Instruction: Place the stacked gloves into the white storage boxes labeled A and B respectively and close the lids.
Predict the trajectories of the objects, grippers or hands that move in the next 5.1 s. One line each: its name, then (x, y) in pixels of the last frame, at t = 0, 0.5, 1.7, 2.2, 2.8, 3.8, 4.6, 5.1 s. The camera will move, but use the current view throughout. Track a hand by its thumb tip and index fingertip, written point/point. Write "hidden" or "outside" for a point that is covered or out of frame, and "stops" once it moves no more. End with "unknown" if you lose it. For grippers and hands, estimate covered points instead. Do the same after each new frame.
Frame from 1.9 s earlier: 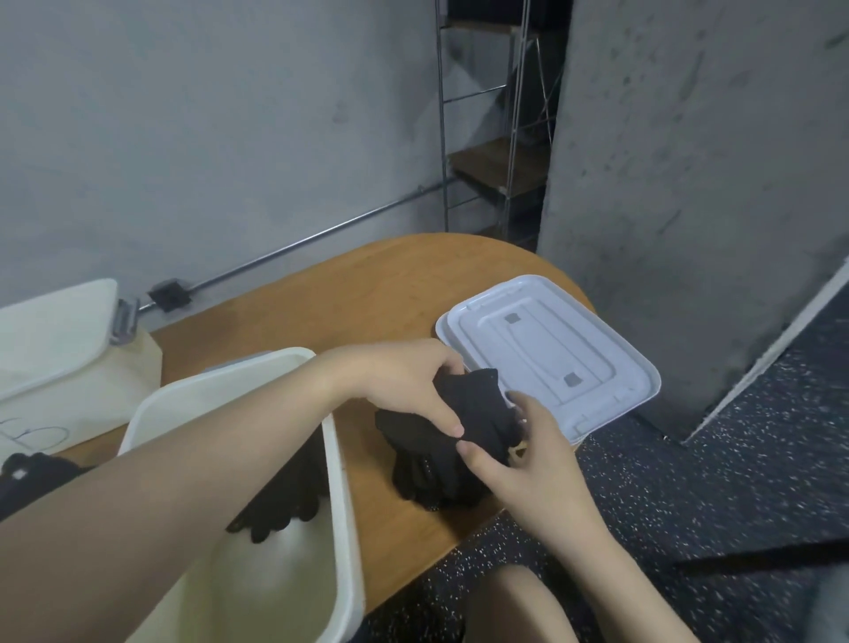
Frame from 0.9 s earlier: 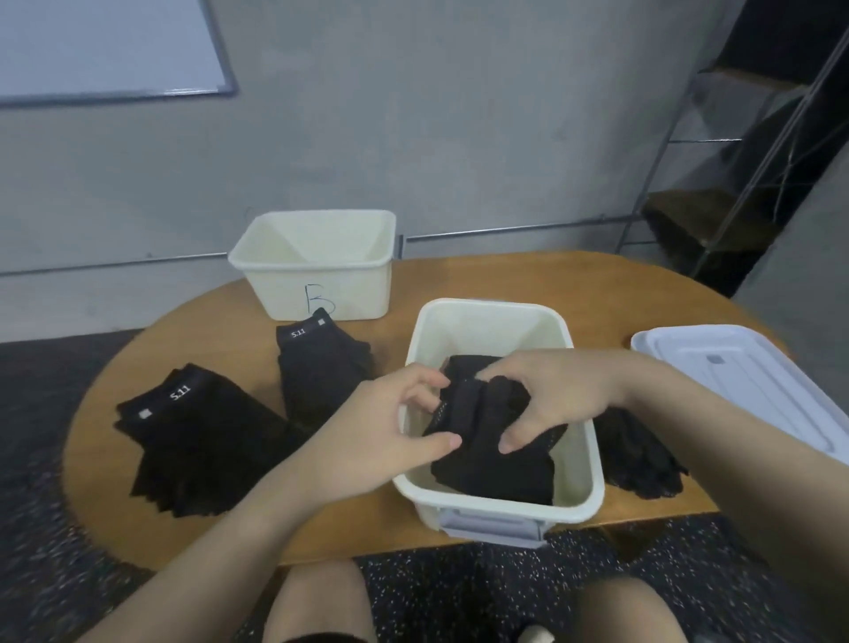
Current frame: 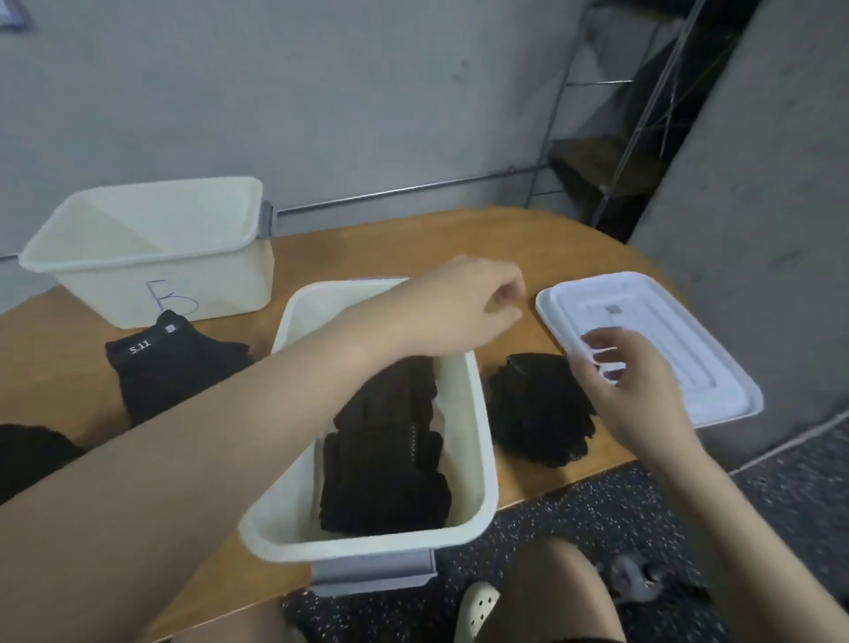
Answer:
stack of black dotted gloves: (382, 480) (382, 480) (382, 480) (382, 480) (382, 480) (499, 411) hidden hidden
stack of black knit gloves: (541, 408) (537, 410) (521, 290) (365, 356) (391, 371) (470, 315) (497, 305) (497, 305)
white storage box labeled A: (375, 427) (375, 427) (375, 427) (375, 427) (375, 427) (506, 374) (543, 348) (543, 348)
white storage box labeled B: (157, 252) (157, 252) (157, 252) (157, 252) (157, 252) (157, 252) (189, 252) (248, 261)
left hand: (520, 309)/(521, 302) (570, 378)/(538, 370) (507, 305)/(522, 252) (341, 365)/(365, 319) (386, 349)/(415, 320) (439, 349)/(416, 310) (209, 255)/(204, 221) (264, 251)/(284, 254)
right hand: (573, 355)/(583, 339) (566, 379)/(594, 370) (535, 309)/(580, 222) (375, 373)/(392, 309) (424, 359)/(431, 311) (584, 333)/(569, 284) (279, 255)/(282, 225) (300, 244)/(299, 216)

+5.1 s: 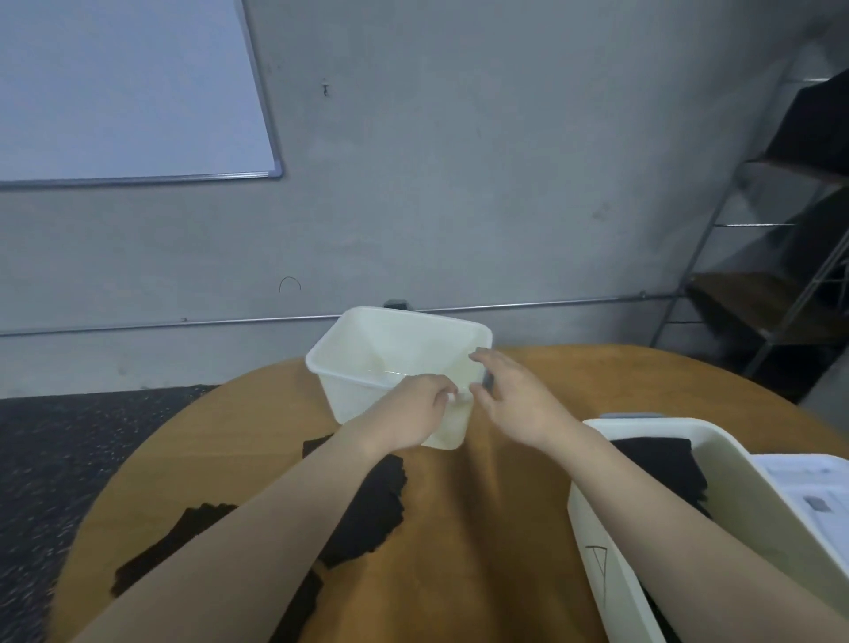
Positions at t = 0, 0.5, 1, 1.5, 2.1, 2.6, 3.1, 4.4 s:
white storage box labeled B: (398, 371) (454, 431) (487, 502) (495, 595) (523, 597) stops
large stack of black 5.11 gloves: (199, 550) (199, 550) (199, 550) (199, 550) (223, 600) (226, 596) (222, 603) (219, 609)
left hand: (442, 388)/(452, 389) (481, 490)/(500, 490) (412, 572)/(432, 585) outside (184, 579)/(196, 526) (193, 565)/(221, 535) (204, 589)/(235, 537) (187, 605)/(212, 575)
right hand: (475, 388)/(474, 359) (520, 449)/(517, 425) (478, 621)/(487, 631) outside (190, 597)/(243, 523) (197, 588)/(242, 551) (202, 580)/(237, 520) (185, 590)/(255, 533)

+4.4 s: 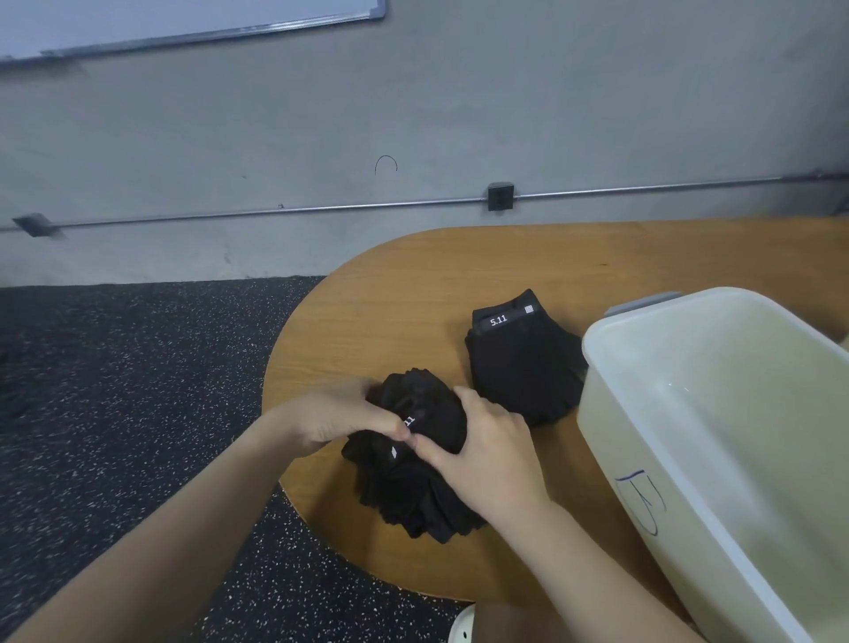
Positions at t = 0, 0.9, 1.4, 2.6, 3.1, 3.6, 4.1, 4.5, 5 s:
large stack of black 5.11 gloves: (414, 451) (408, 467) (745, 469) (744, 422) (721, 452) (720, 436) (689, 427) (695, 417) (678, 429)
left hand: (409, 440)/(411, 420) (387, 484)/(403, 369) (693, 511)/(800, 312) (793, 451)/(726, 323) (751, 448)/(668, 381) (738, 425)/(654, 272) (661, 381)/(611, 324) (658, 377)/(612, 335) (646, 368)/(611, 335)
right hand: (407, 426)/(449, 386) (405, 502)/(434, 353) (757, 481)/(744, 360) (736, 417)/(699, 366) (706, 440)/(658, 404) (703, 411)/(655, 376) (674, 381)/(663, 350) (740, 432)/(672, 371) (688, 418)/(649, 350)

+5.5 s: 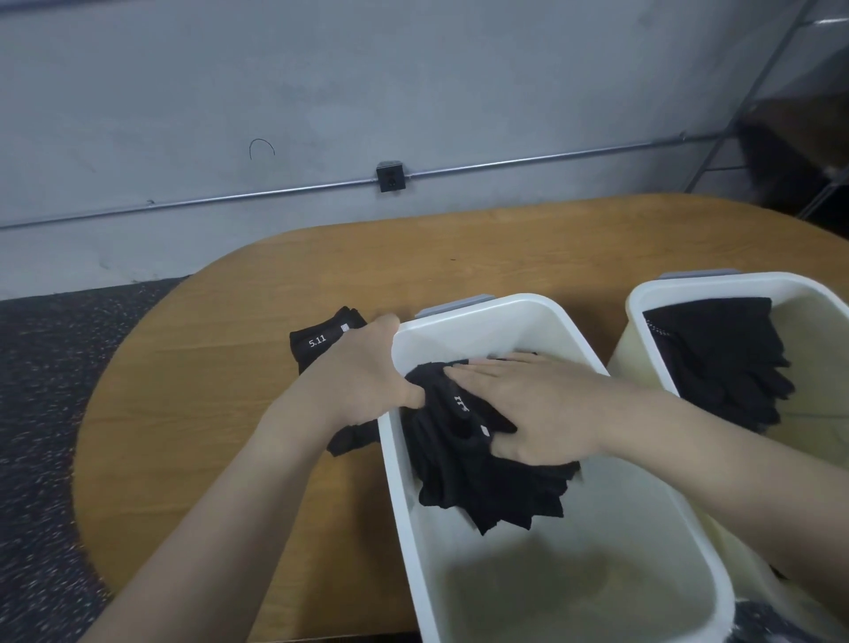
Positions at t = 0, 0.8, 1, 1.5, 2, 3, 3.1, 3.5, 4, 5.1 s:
large stack of black 5.11 gloves: (478, 448) (477, 426) (476, 421) (480, 433) (479, 442) (479, 449) (479, 448) (479, 451) (482, 473) (465, 387)
small stack of black 5.11 gloves: (329, 351) (329, 351) (329, 351) (329, 351) (343, 380) (342, 404) (338, 407) (300, 341) (377, 318) (576, 484)
left hand: (427, 401)/(403, 358) (405, 393)/(395, 360) (404, 391)/(395, 361) (400, 390)/(400, 362) (333, 320)/(331, 308) (343, 393)/(343, 377) (337, 391)/(340, 380) (277, 347)/(284, 312) (339, 335)/(347, 270) (572, 490)/(515, 430)
right hand: (481, 433)/(436, 375) (462, 468)/(412, 376) (465, 479)/(416, 380) (479, 501)/(418, 391) (472, 536)/(418, 384) (467, 528)/(426, 384) (468, 527)/(426, 383) (468, 531)/(425, 389) (518, 581)/(449, 394) (595, 446)/(567, 392)

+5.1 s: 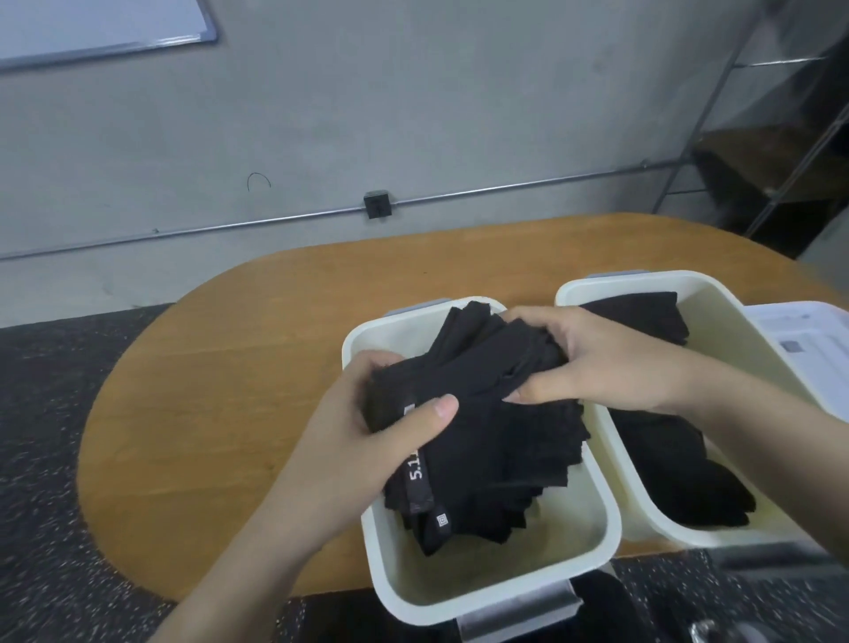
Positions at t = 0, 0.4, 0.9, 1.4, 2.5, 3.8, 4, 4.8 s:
small stack of black 5.11 gloves: (475, 414) (480, 459) (475, 500) (471, 504) (472, 481) stops
white plastic box lid: (807, 345) (807, 345) (807, 345) (807, 345) outside outside outside (766, 303)
left hand: (463, 409)/(435, 380) (446, 452)/(442, 432) (449, 496)/(437, 483) (452, 509)/(418, 472) outside outside outside outside
right hand: (507, 399)/(483, 357) (498, 442)/(470, 407) (486, 498)/(460, 435) (504, 500)/(465, 408) outside outside outside outside

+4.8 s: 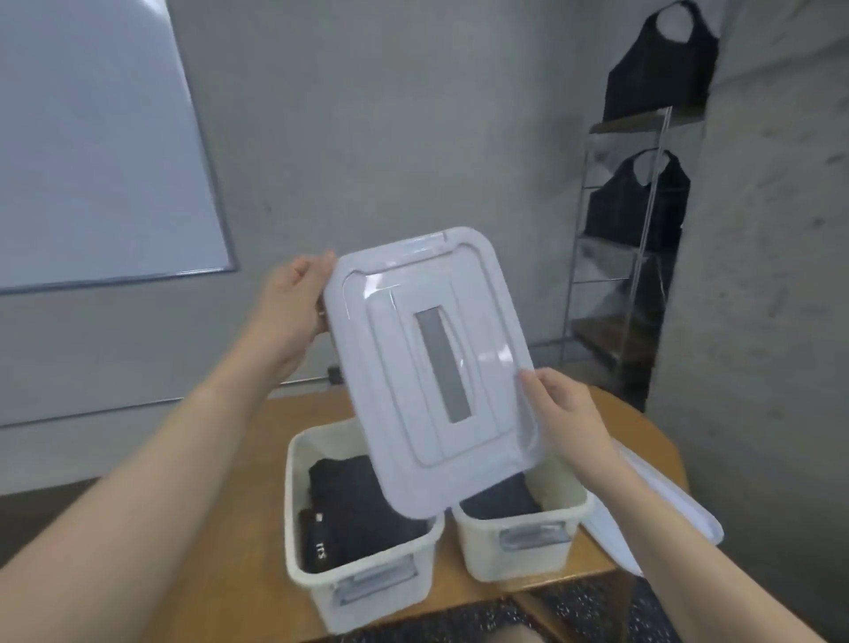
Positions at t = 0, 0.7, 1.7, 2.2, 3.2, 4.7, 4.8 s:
white storage box labeled A: (520, 520) (520, 520) (520, 520) (520, 520) (520, 520) (496, 539) (494, 540)
white storage box labeled B: (361, 528) (361, 528) (270, 525) (265, 521) (291, 497) stops
white plastic box lid: (435, 369) (358, 493) (276, 471) (275, 462) (287, 450) stops
white plastic box lid: (657, 510) (657, 510) (657, 510) (657, 510) (609, 496) (502, 460) (501, 460)
left hand: (332, 255)/(347, 278) (305, 426)/(316, 426) (178, 495)/(167, 464) (202, 479)/(193, 460) (499, 405)/(504, 383) (440, 422)/(446, 428) (439, 423)/(445, 426)
right hand: (521, 366)/(540, 410) (420, 467)/(414, 480) (314, 420)/(343, 403) (352, 463)/(359, 453) (646, 463)/(659, 475) (488, 532)/(482, 503) (489, 518)/(481, 500)

